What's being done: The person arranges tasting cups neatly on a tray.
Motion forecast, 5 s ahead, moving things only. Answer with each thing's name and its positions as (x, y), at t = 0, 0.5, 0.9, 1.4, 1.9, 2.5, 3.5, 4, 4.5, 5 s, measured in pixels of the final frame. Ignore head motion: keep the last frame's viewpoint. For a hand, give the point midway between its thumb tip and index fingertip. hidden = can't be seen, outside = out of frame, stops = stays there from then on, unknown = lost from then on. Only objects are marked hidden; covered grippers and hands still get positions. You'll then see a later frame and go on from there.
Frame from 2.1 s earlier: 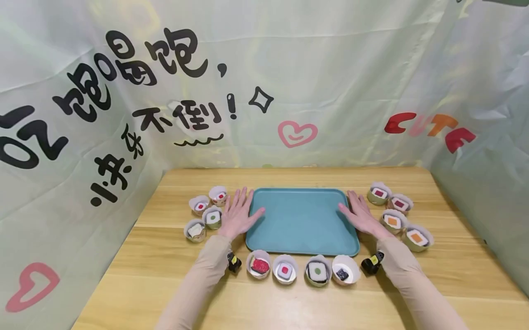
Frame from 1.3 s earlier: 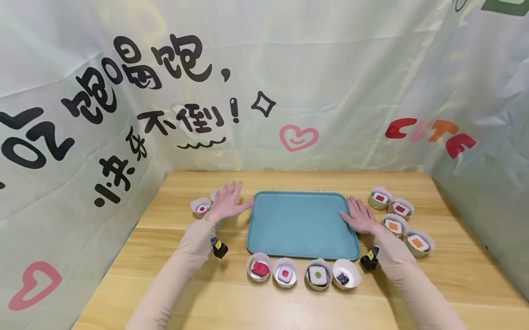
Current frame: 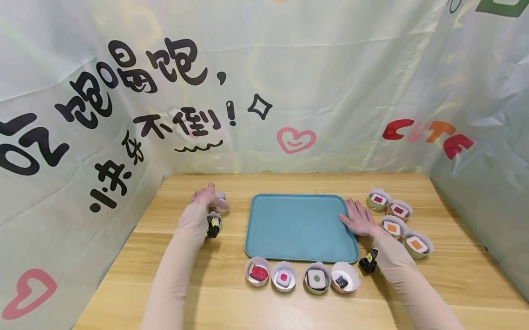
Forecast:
white paper cup with red-dot sushi piece: (220, 198) (219, 199) (219, 199) (221, 198) (225, 192) (236, 188) (257, 192) (262, 195) (263, 198) (265, 199)
left hand: (223, 196) (222, 199) (221, 200) (224, 202) (231, 194) (243, 190) (265, 195) (269, 198) stops

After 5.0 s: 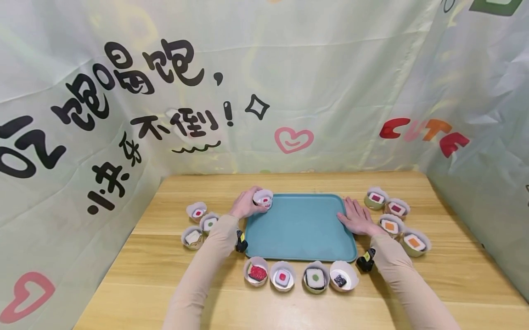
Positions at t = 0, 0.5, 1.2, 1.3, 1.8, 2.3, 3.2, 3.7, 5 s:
left hand: (269, 201) (270, 202) (269, 202) (270, 202) (270, 201) (269, 199) (267, 200) (254, 195) (206, 196)

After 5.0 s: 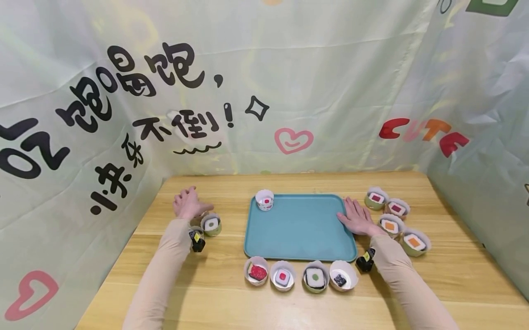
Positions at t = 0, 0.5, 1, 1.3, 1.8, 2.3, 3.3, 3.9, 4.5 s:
paper cup with red-dot sushi piece: hidden hidden hidden (201, 206) (202, 205) (202, 204) (205, 201) (206, 193) (211, 191)
left hand: (206, 197) (204, 200) (207, 204) (211, 207) (212, 209) (209, 208) (212, 201) (214, 192) (221, 190)

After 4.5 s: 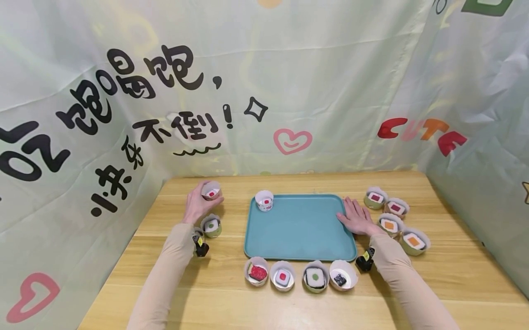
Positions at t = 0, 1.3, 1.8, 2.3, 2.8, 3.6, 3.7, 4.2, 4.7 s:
paper cup with red-dot sushi piece: (211, 192) (242, 186) (259, 184) (278, 188) (284, 191) (291, 197) (290, 197) (286, 201) (285, 200)
left hand: (221, 191) (253, 186) (270, 186) (287, 191) (292, 192) (298, 199) (297, 200) (293, 202) (292, 200)

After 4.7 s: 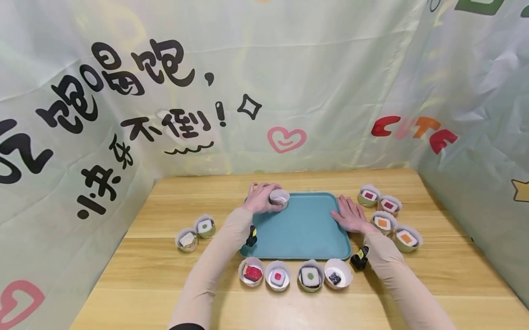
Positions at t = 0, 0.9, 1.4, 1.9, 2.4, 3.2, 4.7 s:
left hand: (286, 199) (286, 198) (286, 199) (282, 198) (272, 197) (240, 202) (213, 223)

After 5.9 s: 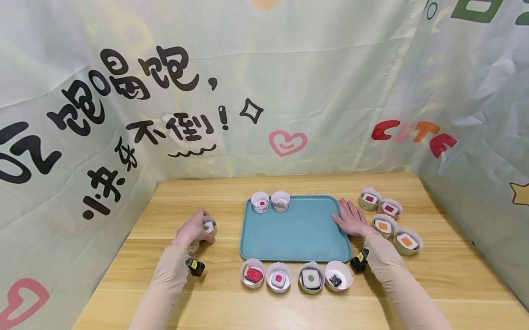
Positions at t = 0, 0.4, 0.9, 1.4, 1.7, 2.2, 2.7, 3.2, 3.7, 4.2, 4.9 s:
green paper cup with green-dot sushi piece: (207, 226) (207, 226) (208, 225) (207, 224) (210, 220) (217, 212) (227, 206) (241, 203) (255, 197) (272, 191) (290, 191)
left hand: (214, 232) (214, 232) (213, 232) (212, 229) (215, 224) (225, 214) (235, 207) (250, 205) (264, 199) (281, 193) (299, 193)

